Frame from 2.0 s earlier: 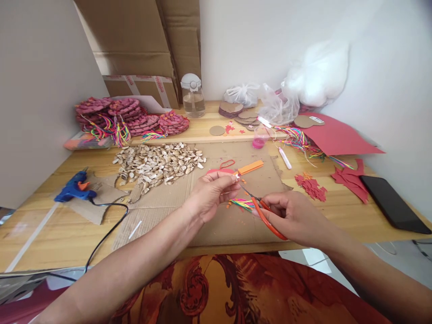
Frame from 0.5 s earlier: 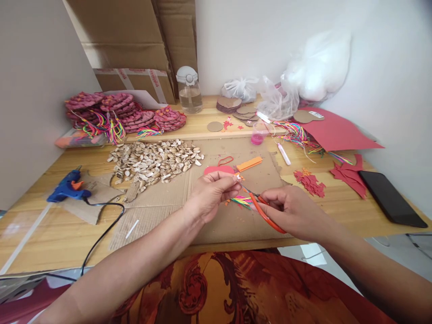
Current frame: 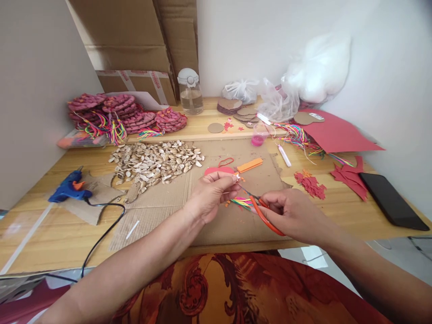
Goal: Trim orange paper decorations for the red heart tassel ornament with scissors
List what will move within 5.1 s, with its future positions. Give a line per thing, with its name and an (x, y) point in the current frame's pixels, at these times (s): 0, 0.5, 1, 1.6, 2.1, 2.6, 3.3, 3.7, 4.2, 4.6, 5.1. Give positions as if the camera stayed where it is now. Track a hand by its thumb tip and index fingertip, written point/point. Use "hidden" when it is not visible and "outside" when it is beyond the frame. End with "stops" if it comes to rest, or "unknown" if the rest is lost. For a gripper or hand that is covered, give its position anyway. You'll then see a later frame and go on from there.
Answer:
orange-handled scissors: (261, 204) (249, 200) (259, 185) (241, 196) (237, 196) (237, 195) (238, 195) (238, 195) (239, 196) stops
small orange paper piece with white star template: (239, 178) (235, 171) (235, 171) (233, 166) stops
left hand: (239, 177)/(237, 179) (237, 171)/(235, 174) (236, 171)/(237, 174) (233, 167)/(235, 169) stops
right hand: (256, 210)/(279, 216) (244, 209)/(249, 212) (244, 195)/(245, 191) (237, 200)/(231, 199) (235, 201)/(231, 204) (235, 201)/(231, 203) (235, 201)/(234, 208) (235, 201)/(235, 209) (237, 199)/(239, 211) stops

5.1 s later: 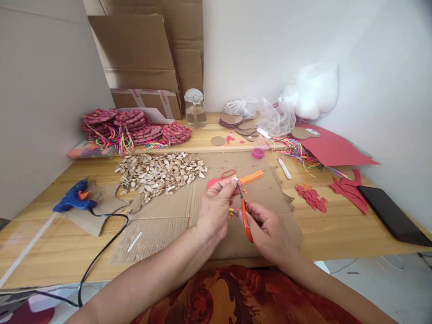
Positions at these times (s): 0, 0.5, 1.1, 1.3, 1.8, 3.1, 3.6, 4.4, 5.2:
orange-handled scissors: (244, 209) (246, 209) (253, 206) (264, 193) (257, 194) (262, 193) (263, 194) stops
small orange paper piece with white star template: (235, 178) (236, 178) (235, 179) (237, 185) (243, 202) (246, 198) stops
left hand: (237, 180)/(237, 183) (239, 180)/(238, 184) (237, 179)/(237, 183) (240, 185)/(239, 187) (243, 203)/(241, 205) (246, 200)/(244, 198) (246, 203)/(243, 202) (246, 198)/(243, 202) (246, 198)/(244, 202)
right hand: (242, 213)/(243, 223) (243, 213)/(244, 223) (248, 205)/(251, 218) (254, 194)/(255, 201) (245, 203)/(245, 202) (249, 196)/(251, 201) (249, 196)/(252, 203) (247, 198)/(250, 204) (250, 197)/(252, 209)

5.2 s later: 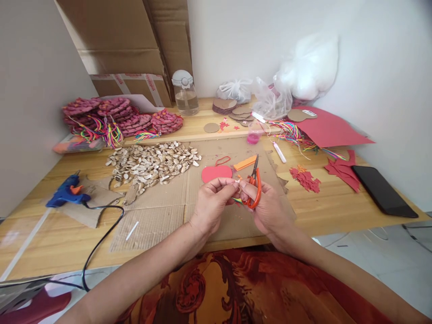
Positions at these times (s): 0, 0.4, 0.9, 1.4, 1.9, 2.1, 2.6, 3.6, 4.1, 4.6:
orange-handled scissors: (256, 181) (257, 181) (256, 183) (260, 208) (264, 211) (264, 210) (264, 209) (264, 207) (266, 208) (258, 210)
right hand: (242, 181)/(245, 193) (243, 181)/(246, 192) (245, 182)/(246, 194) (252, 216)/(254, 222) (256, 221)/(266, 225) (257, 221)/(275, 221) (256, 220)/(270, 224) (256, 217)/(283, 215) (262, 215)/(289, 213) (247, 216)/(251, 220)

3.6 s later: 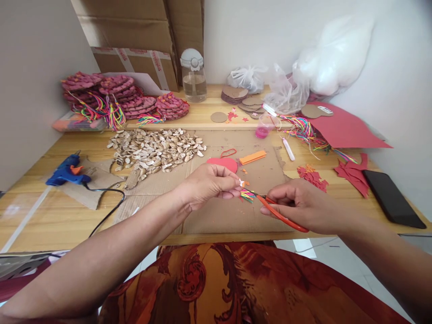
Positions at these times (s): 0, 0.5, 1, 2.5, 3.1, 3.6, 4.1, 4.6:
orange-handled scissors: (271, 205) (273, 206) (264, 207) (262, 205) (262, 205) (261, 204) (264, 205) (264, 205)
small orange paper piece with white star template: (243, 184) (245, 183) (243, 173) stops
left hand: (246, 184)/(241, 187) (247, 184)/(244, 185) (244, 172)/(239, 176) (241, 177)/(239, 178) stops
right hand: (262, 214)/(291, 214) (269, 212)/(298, 214) (253, 212)/(256, 216) (251, 203)/(252, 216) (250, 205)/(253, 216) (249, 201)/(251, 214) (251, 206)/(255, 217) (253, 207)/(257, 219)

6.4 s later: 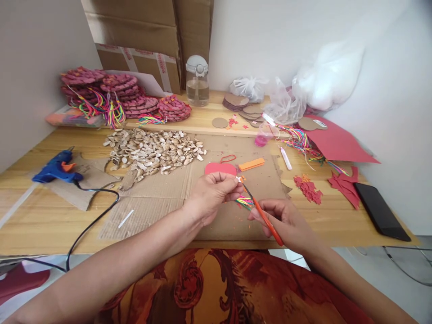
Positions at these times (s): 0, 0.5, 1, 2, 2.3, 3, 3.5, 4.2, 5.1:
right hand: (249, 216)/(254, 224) (248, 209)/(249, 221) (247, 210)/(250, 220) (247, 211)/(255, 223) (250, 215)/(256, 225) (256, 214)/(282, 220) (258, 213)/(282, 218) (260, 215)/(281, 218) (260, 213)/(287, 215)

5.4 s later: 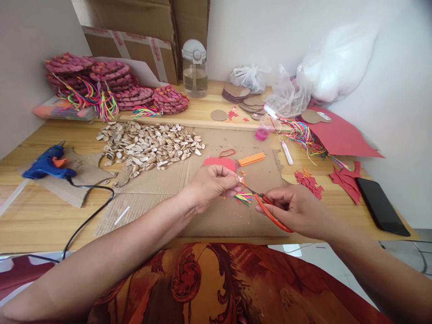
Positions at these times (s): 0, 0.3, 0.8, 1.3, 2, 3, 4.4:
orange-handled scissors: (265, 203) (264, 212) (260, 208) (261, 209) (261, 215) (257, 191) (261, 186)
small orange paper piece with white star template: (241, 179) (238, 180) (233, 181) (235, 183) (236, 184) (244, 198) (243, 190)
left hand: (242, 181)/(239, 183) (222, 169)/(223, 168) (237, 181)/(231, 182) (239, 184)/(233, 185) (238, 184)/(233, 186) (243, 205)/(242, 205) (245, 192)/(242, 193)
right hand: (259, 211)/(286, 213) (257, 219)/(280, 221) (251, 215)/(269, 222) (253, 218)/(277, 223) (253, 222)/(275, 226) (243, 206)/(248, 205) (245, 194)/(245, 195)

